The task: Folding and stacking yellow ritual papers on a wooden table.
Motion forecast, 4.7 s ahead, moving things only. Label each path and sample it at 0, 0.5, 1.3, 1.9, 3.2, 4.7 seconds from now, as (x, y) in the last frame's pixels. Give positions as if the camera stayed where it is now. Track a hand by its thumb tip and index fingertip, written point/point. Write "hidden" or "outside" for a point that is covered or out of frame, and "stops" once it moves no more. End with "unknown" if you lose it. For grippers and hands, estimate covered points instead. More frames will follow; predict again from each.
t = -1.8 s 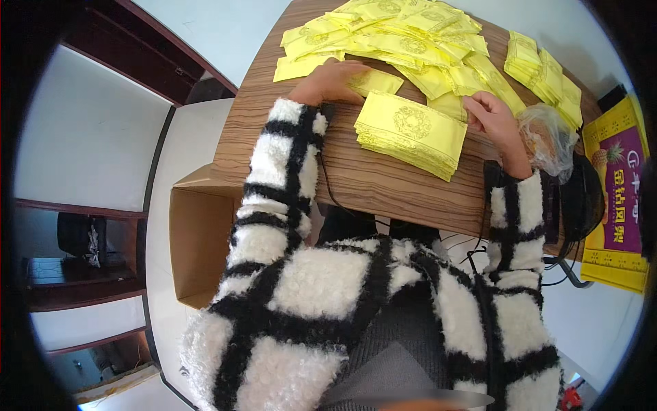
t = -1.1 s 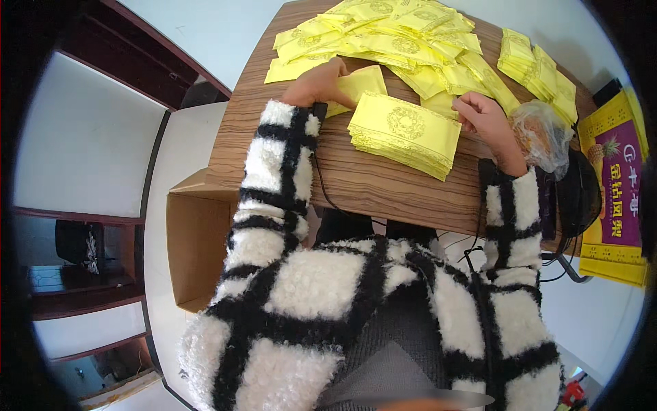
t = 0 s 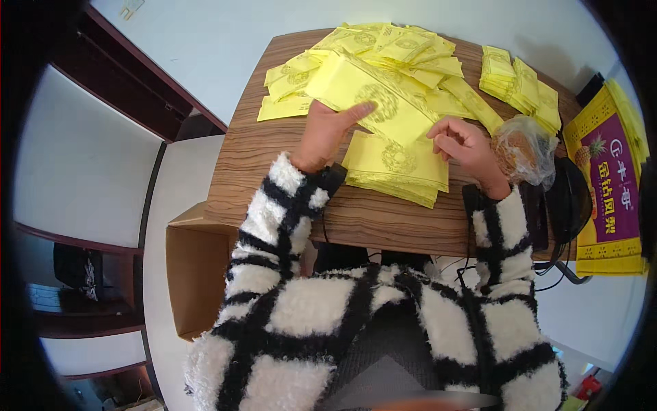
stack of yellow paper packets: (396, 170) (396, 170) (396, 170) (396, 170) (417, 163) (397, 162)
yellow paper packet: (374, 102) (400, 111) (402, 129) (408, 152) (417, 155) (397, 153)
left hand: (371, 103)/(365, 78) (366, 98)/(366, 78) (361, 94)/(360, 102) (369, 127)/(359, 135) (392, 177)/(409, 128) (334, 123)/(316, 112)
right hand: (435, 137)/(433, 139) (451, 123)/(450, 129) (451, 116)/(453, 127) (442, 138)/(459, 145) (453, 137)/(466, 151) (451, 122)/(454, 133)

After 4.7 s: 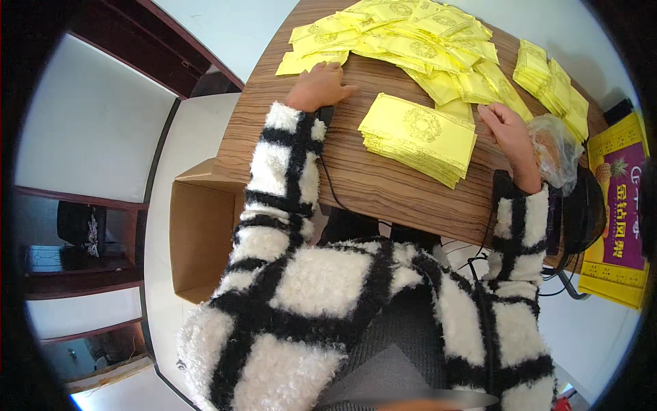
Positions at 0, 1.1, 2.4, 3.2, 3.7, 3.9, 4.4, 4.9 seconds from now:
stack of yellow paper packets: (419, 137) (419, 137) (419, 137) (415, 139) (409, 137) (408, 138) (411, 138) (417, 121)
yellow paper packet: (311, 63) (332, 69) (389, 65) (433, 130) hidden hidden hidden hidden
left hand: (356, 88)/(338, 76) (334, 81)/(329, 59) (357, 35)/(360, 37) (425, 108)/(427, 97) (409, 138)/(420, 123) (398, 147)/(418, 126) (397, 149)/(420, 116) (399, 136)/(415, 95)

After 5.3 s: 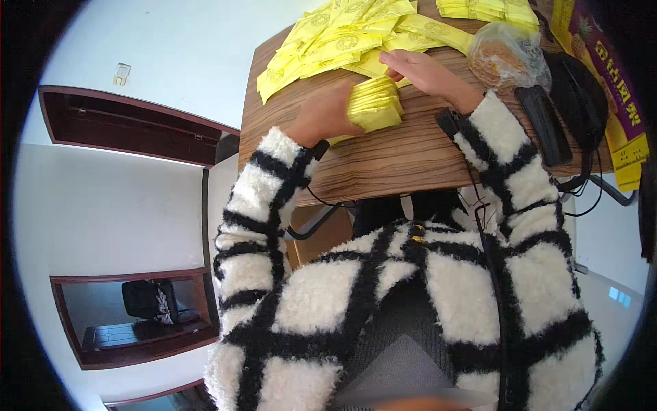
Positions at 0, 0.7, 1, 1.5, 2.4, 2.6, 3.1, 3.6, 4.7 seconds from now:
stack of yellow paper packets: (368, 107) (360, 108) (357, 96) (372, 98) (341, 78) (338, 78) (349, 87) stops
left hand: (364, 129)/(355, 91) (360, 129)/(342, 94) (356, 118)/(337, 85) (368, 123)/(348, 89) (349, 85)/(342, 59) (311, 72)/(333, 62) (293, 80)/(344, 63) (291, 88)/(344, 69) (295, 82)/(349, 61)
right hand: (383, 57)/(382, 67) (382, 53)/(383, 60) (379, 48)/(380, 54) (382, 33)/(376, 31) (401, 23)/(392, 31) (386, 30)/(370, 37) (362, 58)/(353, 53) (361, 61)/(350, 53) (345, 82)/(350, 50)

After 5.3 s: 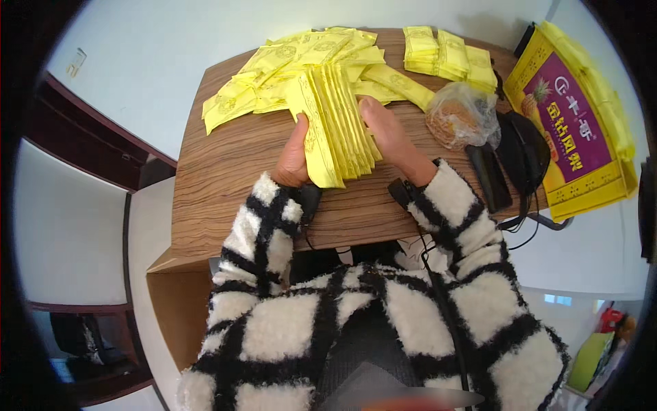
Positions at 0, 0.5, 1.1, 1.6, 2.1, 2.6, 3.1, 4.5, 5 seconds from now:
stack of yellow paper packets: (334, 123) (311, 112) (307, 114) (316, 107) (307, 110) (307, 117) (307, 118) (316, 121) (325, 127)
yellow paper packet: (400, 85) (411, 85) (404, 79) (338, 95) hidden hidden hidden hidden hidden
thin rubber band: hidden hidden hidden hidden hidden hidden hidden (443, 97) (358, 106)
left hand: (294, 112)/(330, 105) (280, 100)/(311, 88) (287, 102)/(314, 91) (285, 107)/(314, 91) (283, 107)/(309, 89) (290, 107)/(312, 92) (297, 108)/(315, 98) (293, 111)/(313, 102) (304, 117)/(326, 107)
right hand: (351, 115)/(345, 102) (403, 80)/(417, 69) (395, 70)/(406, 66) (331, 82)/(344, 82) (320, 79)/(328, 81) (297, 99)/(319, 80) (305, 98)/(329, 85) (441, 97)/(444, 99) (357, 106)/(360, 102)

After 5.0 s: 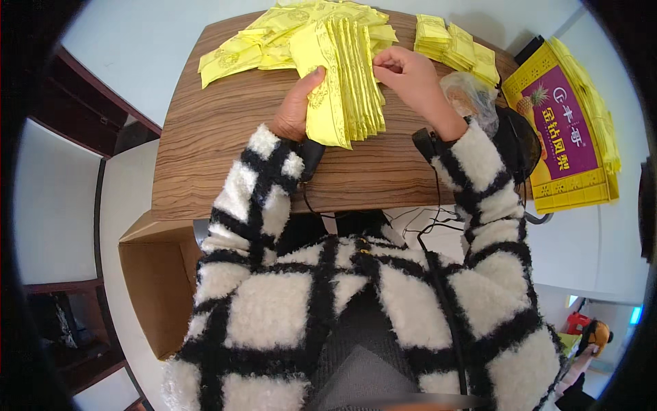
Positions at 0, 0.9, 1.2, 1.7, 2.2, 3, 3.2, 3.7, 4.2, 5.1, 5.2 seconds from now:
thin rubber band: (375, 68) (379, 64) (378, 61) (388, 60) (374, 64) (376, 61) (376, 61) (369, 71) (373, 79) (392, 72) (388, 76)
left hand: (320, 67)/(341, 63) (303, 70)/(323, 69) (311, 73)/(326, 68) (315, 78)/(329, 74) (309, 72)/(329, 72) unknown
right hand: (374, 67)/(377, 65) (392, 56)/(386, 56) (394, 54)/(388, 55) (395, 53)/(390, 54) (375, 64)/(378, 58) (375, 71)/(375, 62) (375, 73)/(375, 62) (369, 79)/(369, 72) (375, 80)/(377, 75) (411, 61)/(410, 67) (405, 67)/(403, 74)

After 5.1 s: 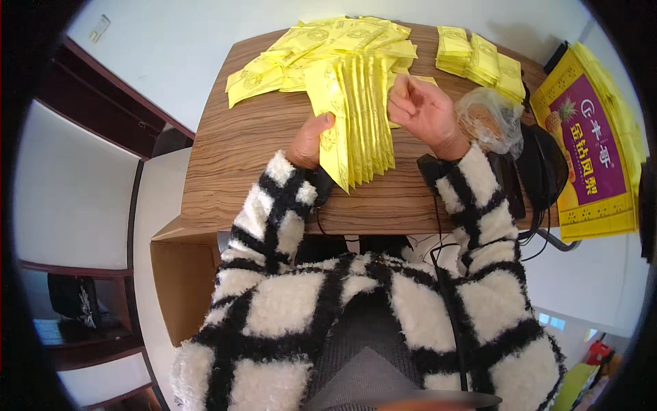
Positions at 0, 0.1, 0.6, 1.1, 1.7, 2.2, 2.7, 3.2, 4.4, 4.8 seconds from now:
stack of yellow paper packets: (351, 118) (350, 119) (358, 126) (358, 116) (359, 123) (369, 120) (370, 117) (368, 117) (368, 138) (367, 140)
left hand: (327, 111)/(349, 97) (328, 114)/(351, 97) (340, 119)/(361, 99) (371, 117)/(354, 84) (375, 138)/(349, 89) (380, 139)/(359, 89) (384, 138)/(359, 95) (389, 126)/(364, 68) (370, 136)/(386, 90) (370, 140)/(382, 88)
right hand: (411, 85)/(409, 91) (405, 91)/(403, 98) (408, 90)/(400, 118) (403, 84)/(395, 68) (365, 126)/(344, 59) (370, 117)/(358, 72) (374, 117)/(361, 82) (370, 122)/(364, 83) (373, 123)/(368, 94) (369, 129)/(369, 104)

